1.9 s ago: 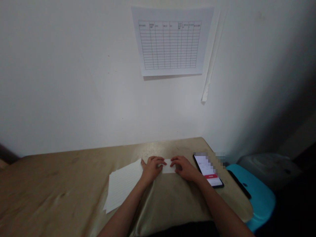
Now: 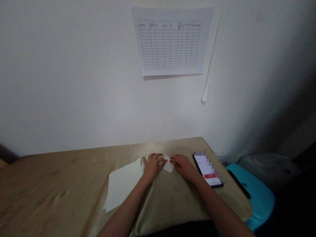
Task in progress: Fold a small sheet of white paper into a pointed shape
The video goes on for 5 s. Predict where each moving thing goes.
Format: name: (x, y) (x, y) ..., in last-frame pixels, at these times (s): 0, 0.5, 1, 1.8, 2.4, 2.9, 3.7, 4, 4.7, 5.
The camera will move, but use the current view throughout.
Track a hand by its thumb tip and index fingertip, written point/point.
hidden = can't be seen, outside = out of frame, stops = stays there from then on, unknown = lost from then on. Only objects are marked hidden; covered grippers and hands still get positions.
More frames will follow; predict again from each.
left hand: (165, 163)/(166, 162) (168, 169)/(166, 161) (170, 173)/(167, 161) (169, 171)/(166, 161) (166, 166)/(164, 161) (163, 163)/(164, 161) stops

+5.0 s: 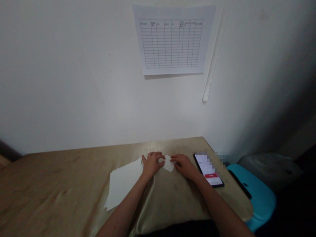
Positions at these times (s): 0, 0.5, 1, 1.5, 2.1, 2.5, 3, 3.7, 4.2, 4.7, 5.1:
left hand: (164, 161)/(165, 159) (167, 166)/(165, 159) (171, 172)/(167, 158) (166, 168)/(166, 156) (165, 166)/(165, 156) (166, 167)/(165, 159) (166, 166)/(166, 156) (165, 163)/(164, 154) (166, 164)/(167, 162) stops

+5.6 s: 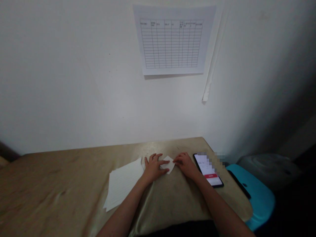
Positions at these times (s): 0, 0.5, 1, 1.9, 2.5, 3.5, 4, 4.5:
right hand: (177, 163)/(173, 163) (174, 163)/(172, 163) (173, 161)/(171, 162) (172, 161)/(171, 162) (172, 160)/(171, 162) (174, 160)/(171, 161) (170, 169)/(171, 160) (176, 162)/(171, 159)

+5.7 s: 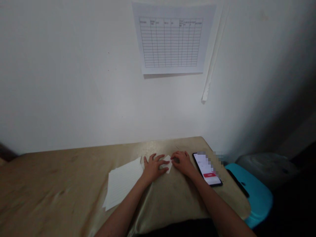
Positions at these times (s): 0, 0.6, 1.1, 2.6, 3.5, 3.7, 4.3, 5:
right hand: (174, 161)/(171, 159) (171, 170)/(170, 160) (170, 172)/(170, 161) (175, 159)/(171, 160) (171, 171)/(170, 160) (170, 174)/(170, 160) (172, 167)/(172, 158) (171, 171)/(169, 160)

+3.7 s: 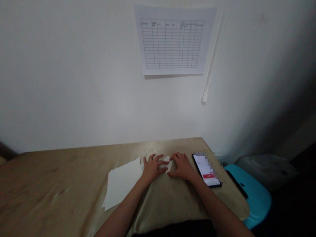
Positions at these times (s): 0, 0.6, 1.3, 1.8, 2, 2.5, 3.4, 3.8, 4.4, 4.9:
left hand: (167, 169)/(168, 163) (166, 170)/(168, 163) (167, 173)/(167, 162) (165, 170)/(165, 166) (165, 169)/(164, 167) (163, 165)/(163, 164) (164, 163)/(164, 163) (164, 164)/(164, 163) (163, 163)/(163, 163) (167, 167)/(164, 162)
right hand: (170, 174)/(170, 160) (171, 168)/(171, 159) (171, 172)/(169, 161) (174, 169)/(168, 160) (174, 167)/(168, 164) (170, 169)/(170, 168) (172, 165)/(168, 163) stops

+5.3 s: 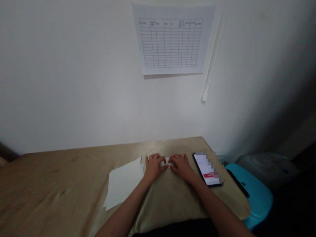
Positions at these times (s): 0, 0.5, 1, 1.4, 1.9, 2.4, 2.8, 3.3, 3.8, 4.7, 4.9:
left hand: (167, 167)/(165, 163) (167, 167)/(165, 164) (166, 165)/(164, 162) (164, 165)/(165, 162) (162, 164)/(165, 164) (163, 166)/(165, 163) (162, 163)/(165, 160) (164, 164)/(164, 162) (168, 170)/(165, 162) (169, 177)/(165, 162) (166, 172)/(164, 163)
right hand: (172, 166)/(169, 162) (171, 166)/(169, 163) (172, 167)/(169, 163) (176, 169)/(169, 164) (178, 171)/(170, 164) (176, 168)/(171, 166) (175, 165)/(168, 160) (173, 162)/(171, 163) (174, 168)/(171, 162) (172, 176)/(171, 161) (171, 176)/(171, 161)

